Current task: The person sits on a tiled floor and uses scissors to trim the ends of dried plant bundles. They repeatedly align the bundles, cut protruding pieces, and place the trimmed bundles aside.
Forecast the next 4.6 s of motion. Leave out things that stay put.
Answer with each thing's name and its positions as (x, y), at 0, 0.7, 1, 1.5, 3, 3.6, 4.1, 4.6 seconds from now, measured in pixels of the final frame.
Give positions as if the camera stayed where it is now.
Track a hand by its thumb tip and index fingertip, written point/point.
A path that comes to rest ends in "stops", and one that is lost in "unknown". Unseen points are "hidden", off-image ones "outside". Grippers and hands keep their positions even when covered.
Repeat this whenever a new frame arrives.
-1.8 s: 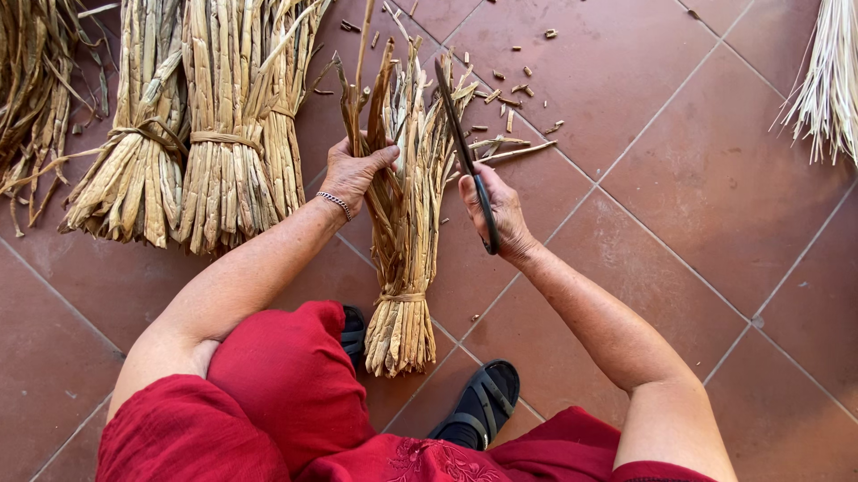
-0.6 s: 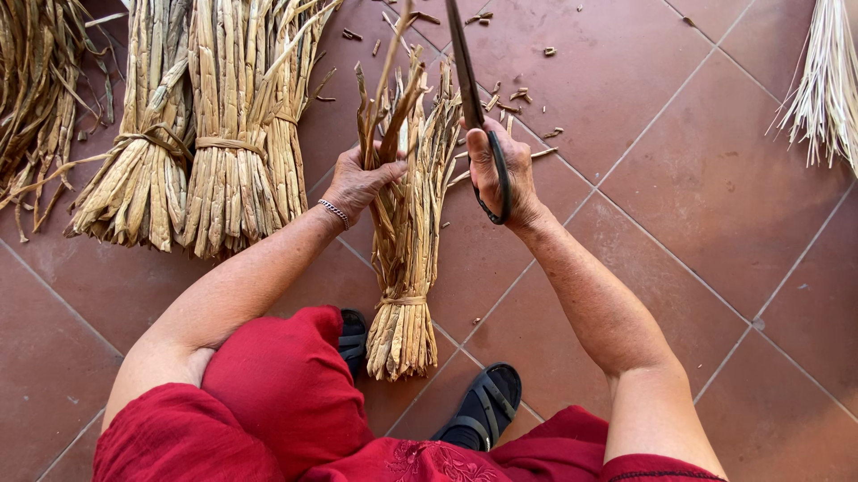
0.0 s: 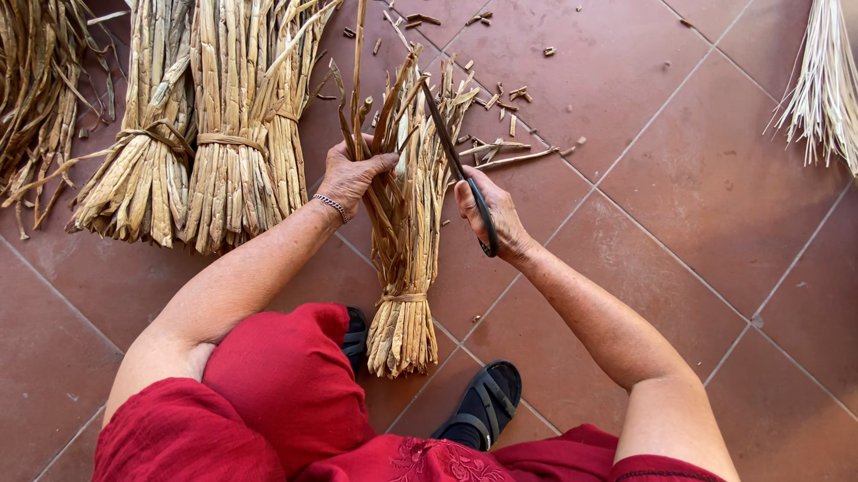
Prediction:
black metal scissors: (459, 171) (461, 156) (468, 165) (447, 197) (517, 191) (510, 237) (534, 262) (534, 262)
tied bundle of dried brown stalks: (406, 214) (411, 212) (410, 212) (407, 217) (409, 215) (401, 188) (424, 161) (436, 140)
left hand: (394, 156)/(384, 146) (394, 155)/(385, 146) (385, 143)/(384, 137) (378, 146)/(375, 141) (428, 244)/(371, 198) (379, 197)/(376, 159) (402, 202)/(404, 169) (425, 177)/(424, 156)
right hand: (459, 185)/(459, 168) (454, 171)/(454, 161) (459, 186)/(459, 171) (443, 215)/(447, 187) (505, 203)/(520, 197) (516, 261)/(523, 241) (461, 217)/(483, 173) (444, 175)/(451, 149)

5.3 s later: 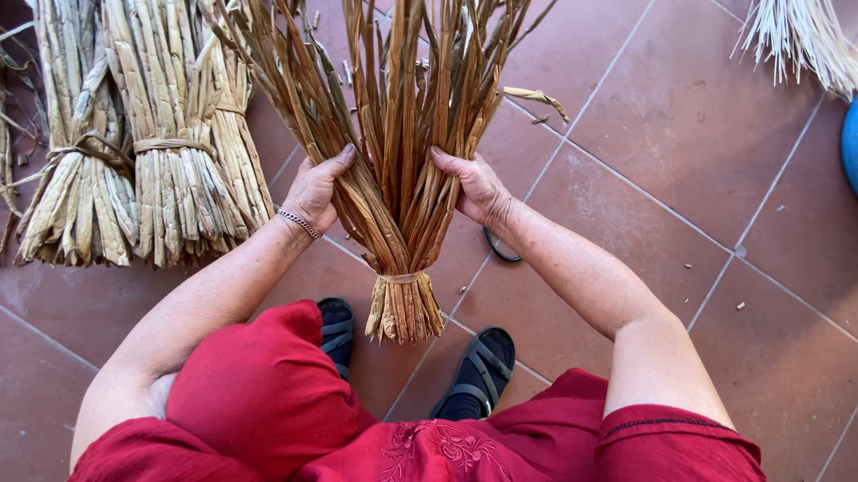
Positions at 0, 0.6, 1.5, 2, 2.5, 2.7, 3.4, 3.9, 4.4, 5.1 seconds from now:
tied bundle of dried brown stalks: (398, 161) (389, 155) (358, 155) (365, 160) (370, 164) (382, 164) (385, 162) (379, 168) (377, 167) (382, 161)
left hand: (350, 148)/(351, 140) (351, 150)/(358, 142) (377, 167)/(370, 134) (354, 149)/(358, 131) (359, 161)/(370, 143) (374, 179)/(388, 157) (364, 142)/(365, 123) (351, 140)/(360, 129) (344, 137)/(359, 120) (379, 169)/(374, 116)
right hand: (437, 149)/(426, 144) (430, 155)/(422, 143) (352, 222)/(372, 129) (396, 150)/(392, 139) (394, 152)/(401, 118) (383, 147)/(392, 98) (424, 104)/(410, 103) (429, 101)/(410, 110) (432, 100)/(398, 101) (389, 133)/(390, 100)

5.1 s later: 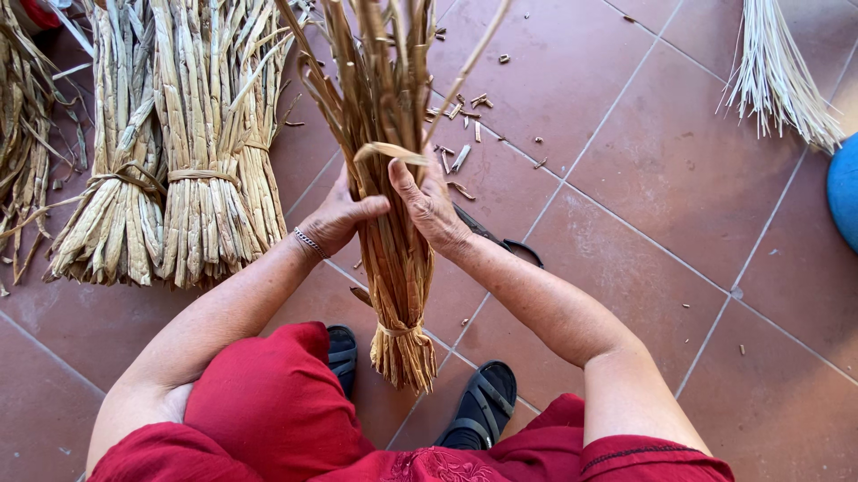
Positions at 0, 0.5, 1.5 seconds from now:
tied bundle of dried brown stalks: (389, 194) (377, 198) (367, 203)
left hand: (385, 201)/(383, 154) (398, 222)/(401, 173) (389, 213)/(394, 185)
right hand: (396, 169)/(398, 140) (342, 225)/(400, 136) (378, 168)/(387, 160)

